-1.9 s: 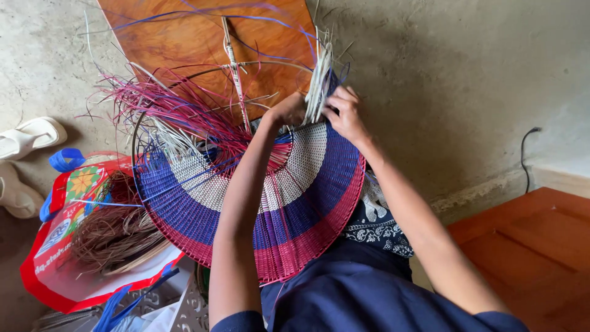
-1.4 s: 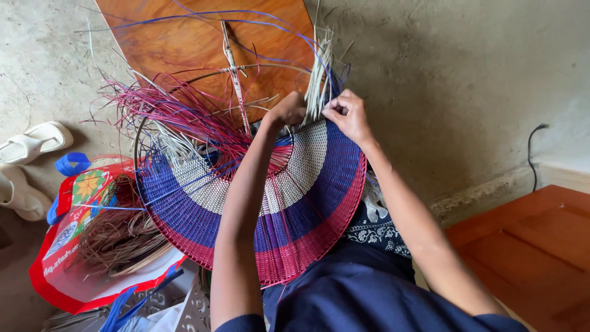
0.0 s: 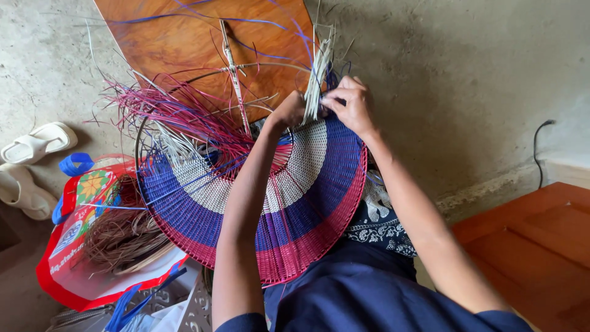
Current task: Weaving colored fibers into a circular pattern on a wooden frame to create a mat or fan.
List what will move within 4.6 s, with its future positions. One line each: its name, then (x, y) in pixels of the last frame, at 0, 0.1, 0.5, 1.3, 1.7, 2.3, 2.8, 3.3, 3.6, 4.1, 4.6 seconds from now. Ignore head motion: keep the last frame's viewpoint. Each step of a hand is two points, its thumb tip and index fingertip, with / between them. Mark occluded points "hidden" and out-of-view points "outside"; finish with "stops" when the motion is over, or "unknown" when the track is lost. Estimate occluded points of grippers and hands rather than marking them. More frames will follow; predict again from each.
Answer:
round woven fan on frame: (254, 190) (254, 190) (254, 191) (257, 191) (258, 191) (255, 191) (259, 202) stops
bunch of white fibers: (316, 83) (317, 84) (320, 85) (323, 78) (325, 71) (337, 57) (330, 70) (336, 118) (349, 83) (323, 90) (308, 128)
left hand: (324, 117)/(318, 114) (327, 117)/(323, 115) (325, 118)/(321, 116) (316, 112)/(314, 106) (319, 107)/(311, 103) (320, 101)/(292, 95) (342, 83)/(358, 101) (263, 26)/(289, 14) (345, 112)/(352, 113) (310, 123)/(320, 145) (291, 205)/(305, 214)
right hand: (323, 101)/(326, 100) (327, 105)/(329, 108) (330, 105)/(329, 103) (310, 113)/(324, 109) (320, 82)/(320, 77) (350, 38)/(342, 52) (345, 77)/(341, 97) (382, 207)/(384, 217) (357, 148)/(350, 154) (338, 108)/(328, 112) (310, 60)/(296, 27)

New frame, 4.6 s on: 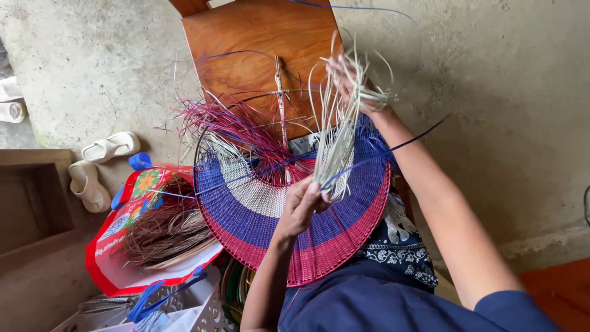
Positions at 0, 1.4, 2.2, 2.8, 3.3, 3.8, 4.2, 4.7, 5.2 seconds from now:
bunch of white fibers: (339, 134) (359, 89) (338, 119) (328, 121) (318, 124) (328, 126) (339, 130) (305, 155) (306, 215)
left hand: (318, 188)/(329, 201) (346, 129)/(355, 129) (322, 208)/(328, 220) (327, 191)/(338, 200) (302, 206)/(317, 214) (318, 194)/(331, 203) (319, 229)/(328, 238) (308, 214)/(304, 213) (130, 308)/(142, 323)
right hand: (347, 84)/(337, 58) (344, 79)/(335, 100) (355, 12)/(336, 34) (322, 67)/(323, 75) (350, 26)/(337, 46) (324, 62)/(317, 62) outside/(334, 13) (358, 133)/(345, 117) (313, 223)/(305, 210)

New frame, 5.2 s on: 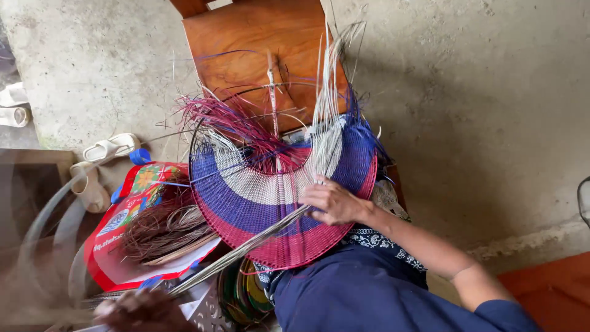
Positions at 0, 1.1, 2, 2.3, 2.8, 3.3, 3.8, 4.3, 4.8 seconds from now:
bunch of white fibers: (300, 210) (314, 162) stops
bunch of blue fibers: (361, 124) (363, 129) (379, 145) (424, 140) (391, 145) (379, 157) (381, 141) (383, 156) (380, 150)
left hand: (128, 296)/(139, 310) (348, 136)/(341, 135) (345, 139)/(340, 141) (347, 140)/(342, 142) (349, 139)/(347, 136) (349, 143)/(346, 144) (350, 138)/(347, 136) (350, 143)/(344, 146) (349, 136)/(339, 141)
right hand: (306, 215)/(298, 203) (369, 150)/(364, 147) (382, 151)/(380, 144) (399, 142)/(402, 136) (350, 132)/(353, 132) (348, 140)/(348, 137) (348, 130)/(353, 129) (350, 141)/(351, 135) (350, 138)/(352, 136)

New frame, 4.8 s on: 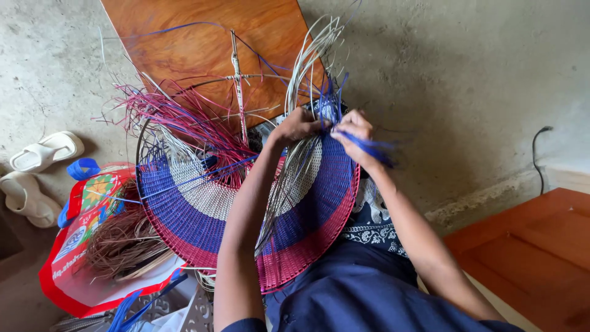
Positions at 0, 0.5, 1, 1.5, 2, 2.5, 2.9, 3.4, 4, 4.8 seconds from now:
bunch of blue fibers: (364, 144) (370, 124) (369, 130) (362, 147) (359, 120) (361, 119) (348, 108) (342, 108) (339, 105) (336, 103)
left hand: (329, 130)/(319, 135) (333, 133)/(326, 132) (332, 134)/(323, 133) (338, 132)/(334, 132) (337, 135)/(333, 130) (342, 132)/(331, 134) (335, 130)/(327, 137) (344, 136)/(336, 137) (349, 134)/(345, 129) (351, 129)/(346, 128)
right hand: (331, 132)/(333, 130) (330, 122)/(333, 118) (332, 122)/(336, 122) (333, 140)/(338, 136) (332, 128)/(337, 127) (333, 118)/(337, 118) (334, 139)/(338, 137) (342, 131)/(341, 126) (340, 121)/(341, 116) (341, 142)/(343, 141)

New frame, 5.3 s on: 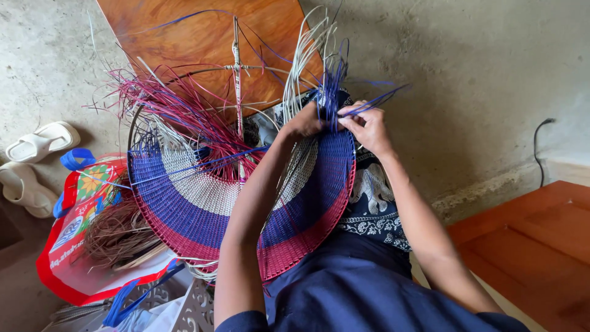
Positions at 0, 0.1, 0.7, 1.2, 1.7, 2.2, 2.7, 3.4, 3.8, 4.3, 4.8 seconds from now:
bunch of blue fibers: (333, 94) (332, 96) (336, 96) (333, 94) (332, 94) (333, 95) (331, 94) (335, 91) (337, 88) (354, 83) (401, 116)
left hand: (345, 131)/(342, 127) (343, 127)/(341, 120) (346, 126)/(345, 127) (344, 129)/(345, 125) (345, 125)/(342, 122) (345, 127)/(343, 122) (345, 122)/(343, 119) (346, 125)/(343, 123) (346, 122)/(340, 118) (340, 119)/(327, 118) (339, 122)/(325, 120)
right hand: (338, 120)/(339, 115) (341, 122)/(343, 116) (345, 129)/(347, 128) (343, 114)/(346, 108) (343, 123)/(346, 117) (346, 120)/(347, 118) (343, 124)/(346, 121) (356, 107)/(349, 116) (358, 97)/(348, 96) (352, 95)/(350, 107) unknown

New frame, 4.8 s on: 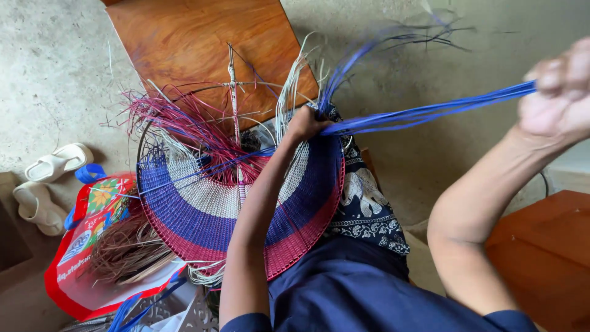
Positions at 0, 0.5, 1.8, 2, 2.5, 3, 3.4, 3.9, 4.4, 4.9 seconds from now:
round woven fan on frame: (242, 189) (250, 193) (250, 187) (250, 184) (250, 178) (254, 172) (248, 176) (244, 178) (244, 177) (247, 172)
bunch of blue fibers: (384, 103) (461, 139) (295, 188) (332, 115) stops
left hand: (336, 126)/(323, 126) (361, 238)/(381, 174) (314, 168)/(300, 136) (328, 163)/(321, 149) (342, 115)/(340, 114) (336, 120)/(331, 118) (338, 128)/(329, 128) (333, 134)/(326, 135) (334, 135)/(324, 135) (333, 124)/(327, 126)

